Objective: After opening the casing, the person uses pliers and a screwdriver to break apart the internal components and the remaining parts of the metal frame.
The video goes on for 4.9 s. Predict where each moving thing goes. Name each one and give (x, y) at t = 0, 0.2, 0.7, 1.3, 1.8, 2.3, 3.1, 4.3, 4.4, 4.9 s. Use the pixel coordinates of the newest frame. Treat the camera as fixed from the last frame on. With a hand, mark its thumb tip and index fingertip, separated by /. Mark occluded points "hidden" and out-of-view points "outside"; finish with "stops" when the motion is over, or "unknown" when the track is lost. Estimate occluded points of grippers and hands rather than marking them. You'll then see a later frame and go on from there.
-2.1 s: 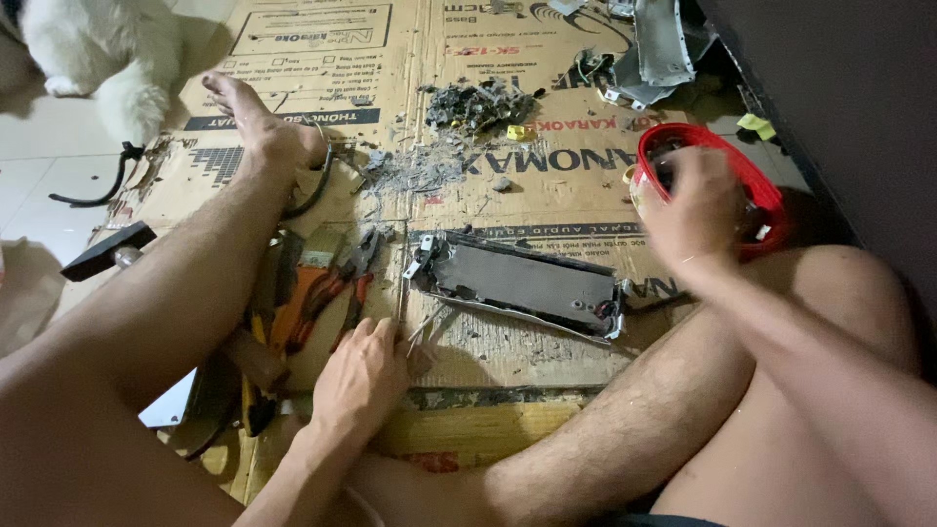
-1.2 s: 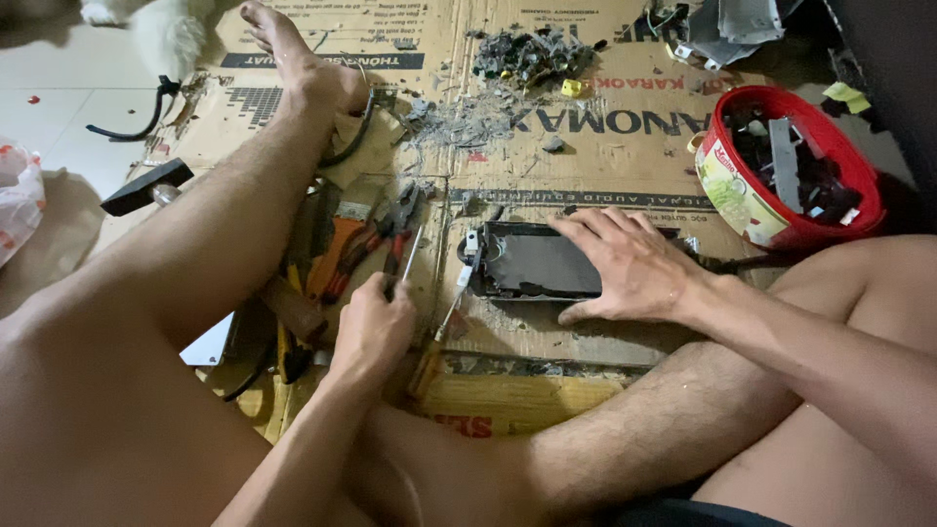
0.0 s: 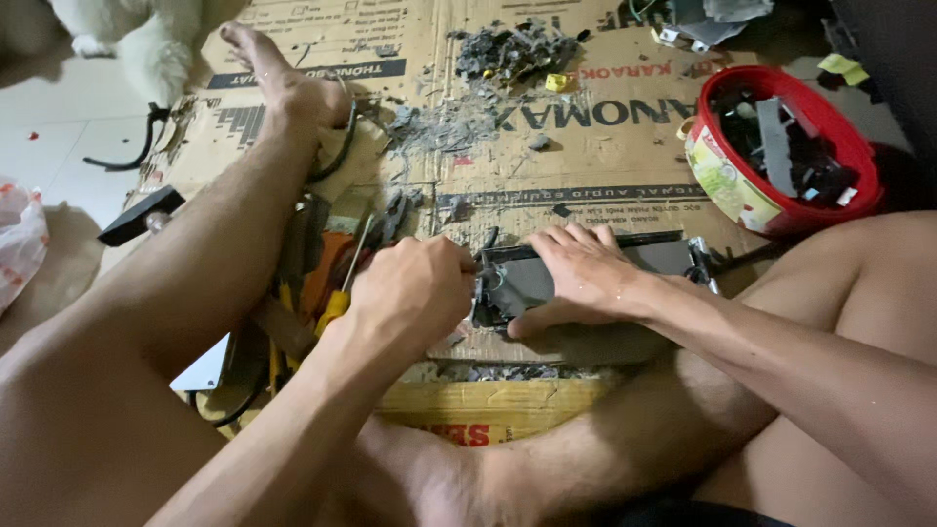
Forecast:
flathead screwdriver with amber handle: (471, 274) (500, 263) hidden hidden hidden (512, 275) (534, 316) (496, 318) (497, 318) (514, 290)
left hand: (464, 277)/(477, 282) (467, 275)/(474, 286) (486, 243)/(479, 252) (515, 289)/(507, 298) (509, 291)/(513, 305) (530, 312)/(521, 308) (476, 318)/(481, 313) (478, 327)/(477, 318) (476, 319)/(471, 315) (467, 269)/(466, 283)
right hand: (503, 337)/(526, 243) (502, 339)/(525, 240) (501, 324)/(523, 241) (527, 281)/(529, 248) (525, 287)/(533, 248) (545, 273)/(526, 240) (508, 265)/(483, 251) (542, 229)/(571, 183) (512, 271)/(539, 221) (525, 276)/(533, 232)

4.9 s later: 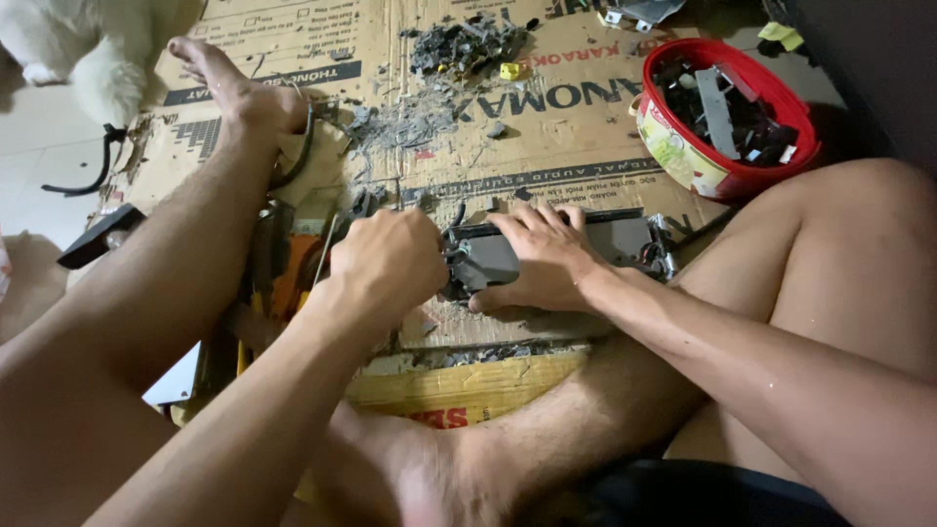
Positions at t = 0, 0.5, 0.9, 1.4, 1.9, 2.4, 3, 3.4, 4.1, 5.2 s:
opened metal power supply with gray potting: (553, 258) (551, 258) (547, 259) (557, 259) (554, 254) (552, 256) (548, 253) (555, 238) (551, 254) (550, 262)
left hand: (426, 255)/(429, 269) (467, 253)/(449, 260) (472, 278)/(472, 291) (418, 260)/(425, 271) (447, 234)/(440, 248) (496, 298)/(472, 284) (402, 241)/(414, 245) (411, 250)/(426, 258) (432, 240)/(430, 255) (450, 283)/(446, 294)
right hand: (494, 263)/(498, 220) (481, 304)/(493, 225) (510, 262)/(495, 222) (485, 309)/(492, 216) (485, 312)/(487, 218) (504, 243)/(491, 224) (477, 306)/(486, 215) (492, 292)/(494, 197) (495, 309)/(484, 223) (485, 255)/(491, 226)

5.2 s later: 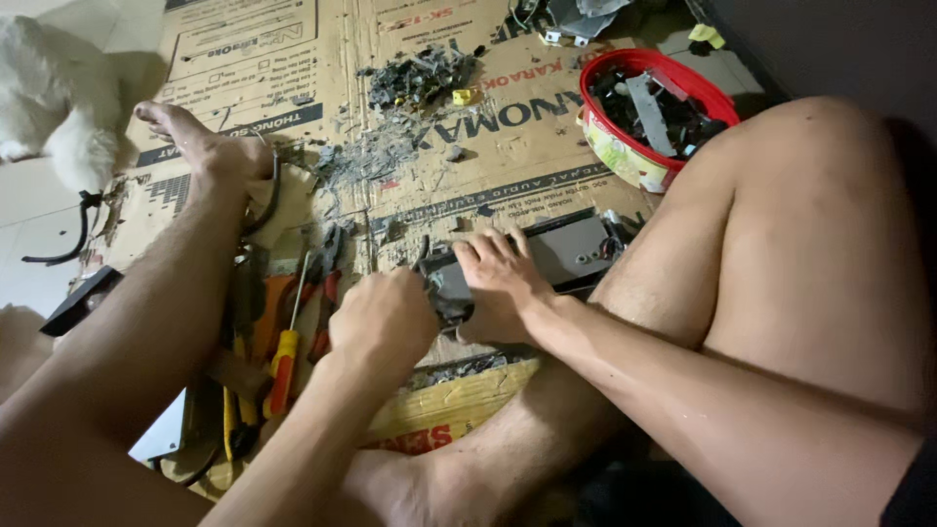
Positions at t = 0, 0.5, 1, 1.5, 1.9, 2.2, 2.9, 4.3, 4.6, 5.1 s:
flathead screwdriver with amber handle: hidden hidden (442, 323) (430, 326) (420, 328) (410, 329) hidden hidden hidden hidden
left hand: (417, 305)/(416, 316) (433, 342)/(432, 353) (483, 341)/(448, 321) (452, 337)/(443, 340) (478, 303)/(464, 318) (415, 328)/(430, 319) (434, 289)/(429, 301) (409, 332)/(413, 328) (415, 332)/(412, 328) (415, 338)/(416, 335)
right hand: (458, 273)/(461, 244) (465, 355)/(467, 269) (472, 326)/(471, 262) (476, 320)/(472, 256) (491, 289)/(478, 262) (450, 352)/(466, 253) (451, 349)/(467, 255) (436, 277)/(416, 266) (427, 275)/(413, 266) (423, 282)/(417, 275)

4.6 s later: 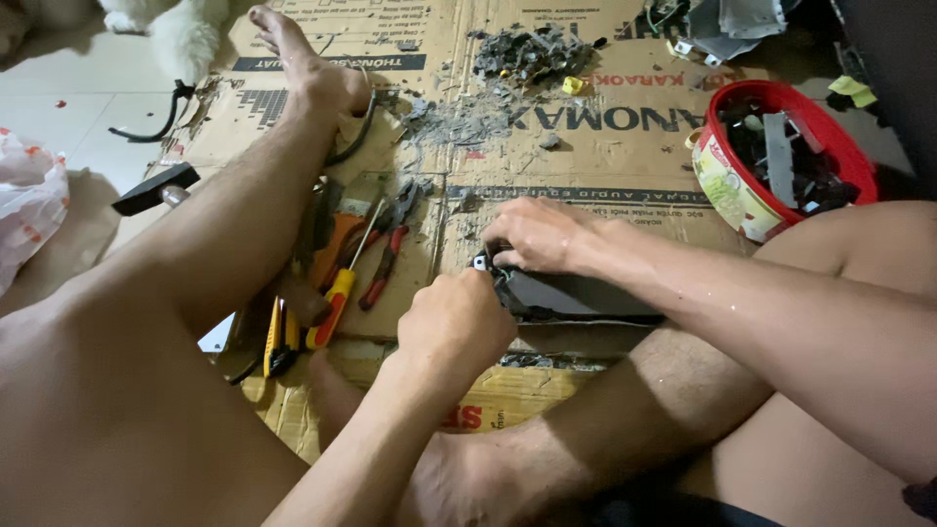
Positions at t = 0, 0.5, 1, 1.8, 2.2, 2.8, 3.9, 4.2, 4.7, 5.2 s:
flathead screwdriver with amber handle: hidden hidden hidden hidden hidden (488, 282) (445, 292) (453, 292) (488, 263) hidden
left hand: (490, 313)/(481, 307) (489, 319)/(483, 315) (494, 271)/(483, 278) (480, 256)/(470, 265) (486, 301)/(483, 307) (488, 324)/(492, 301) (457, 293)/(461, 283) (459, 300)/(467, 296) (480, 253)/(470, 262) (476, 274)/(475, 273)
right hand: (498, 258)/(485, 244) (495, 263)/(489, 254) (503, 257)/(490, 255) (504, 256)/(492, 261) (502, 255)/(493, 254) (502, 267)/(495, 258) (504, 226)/(493, 228) (505, 237)/(514, 220) (486, 307)/(513, 247) (497, 319)/(514, 260)

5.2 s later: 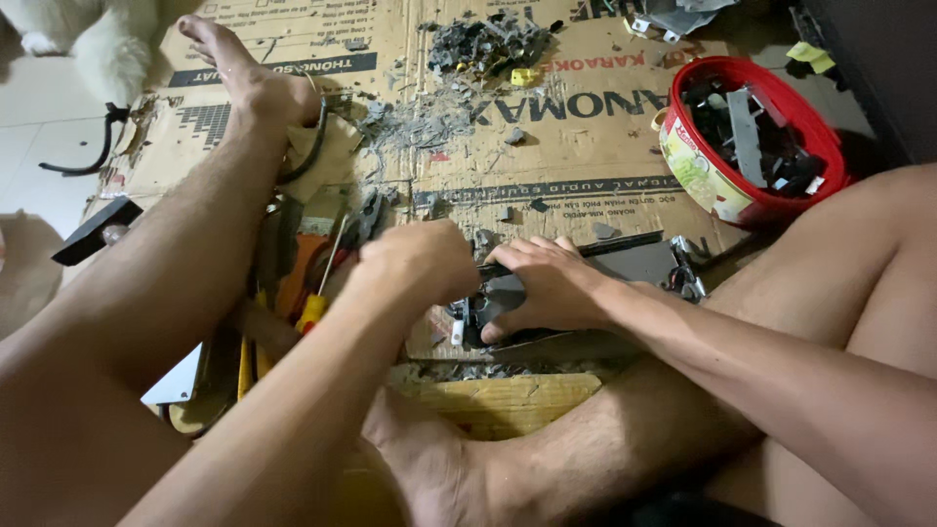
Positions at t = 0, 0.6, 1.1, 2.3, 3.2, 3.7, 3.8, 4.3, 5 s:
flathead screwdriver with amber handle: hidden hidden (473, 292) hidden hidden (472, 305) (476, 304) (433, 305) (461, 342)
left hand: (452, 292)/(451, 289) (415, 274)/(411, 284) (465, 299)/(469, 300) (436, 299)/(433, 308) (493, 280)/(475, 284) (476, 342)/(476, 333) (473, 344)/(477, 336) (453, 303)/(460, 291) (456, 354)/(465, 350)
right hand: (479, 336)/(490, 268) (481, 340)/(492, 264) (485, 328)/(501, 257) (492, 312)/(499, 255) (488, 303)/(511, 284) (483, 320)/(492, 256) (483, 323)/(491, 255) (482, 276)/(476, 258) (469, 267)/(494, 273)

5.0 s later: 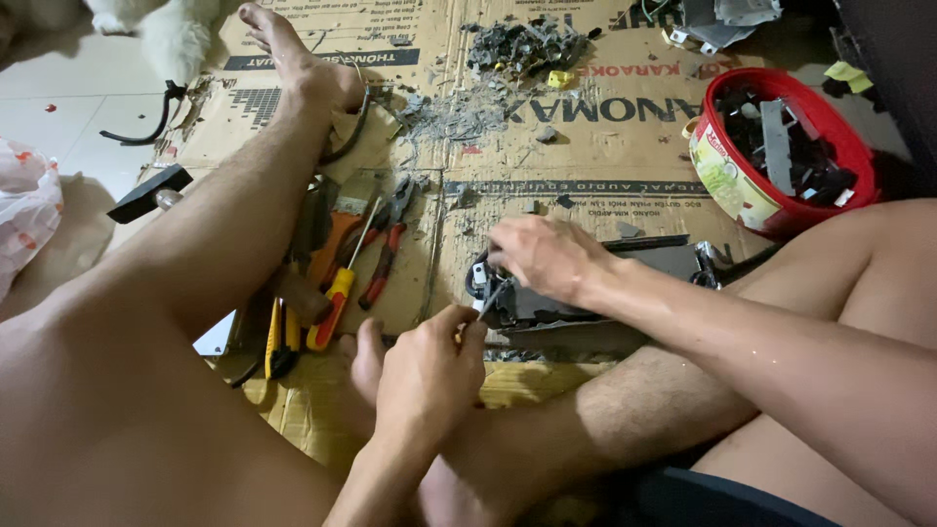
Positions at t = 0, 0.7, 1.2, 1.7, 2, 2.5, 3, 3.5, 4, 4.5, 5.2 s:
opened metal power supply with gray potting: (589, 287) (594, 282) (594, 277) (594, 279) (588, 279) (564, 182) (561, 214) (599, 283) (609, 285) (616, 282) (606, 289)
flathead screwdriver with amber handle: (477, 318) (500, 291) (486, 298) (472, 304) (384, 305) (378, 307) (387, 304) (431, 319) (496, 268) hidden hidden
left hand: (472, 328)/(480, 327) (476, 286)/(478, 295) (483, 297)/(481, 295) (467, 317)/(479, 298) (391, 290)/(398, 290) (378, 297)/(394, 301) (380, 301)/(403, 303) (450, 314)/(462, 308) (479, 272)/(490, 282) (522, 262)/(507, 276) (512, 298)/(501, 312)
right hand: (490, 253)/(513, 260) (492, 321)/(520, 250) (499, 316)/(519, 252) (521, 320)/(519, 239) (550, 331)/(515, 234) (524, 114)/(480, 162) (498, 200)/(508, 188) (528, 347)/(539, 237) (511, 339)/(548, 253) (540, 320)/(558, 275) (571, 274)/(562, 272)

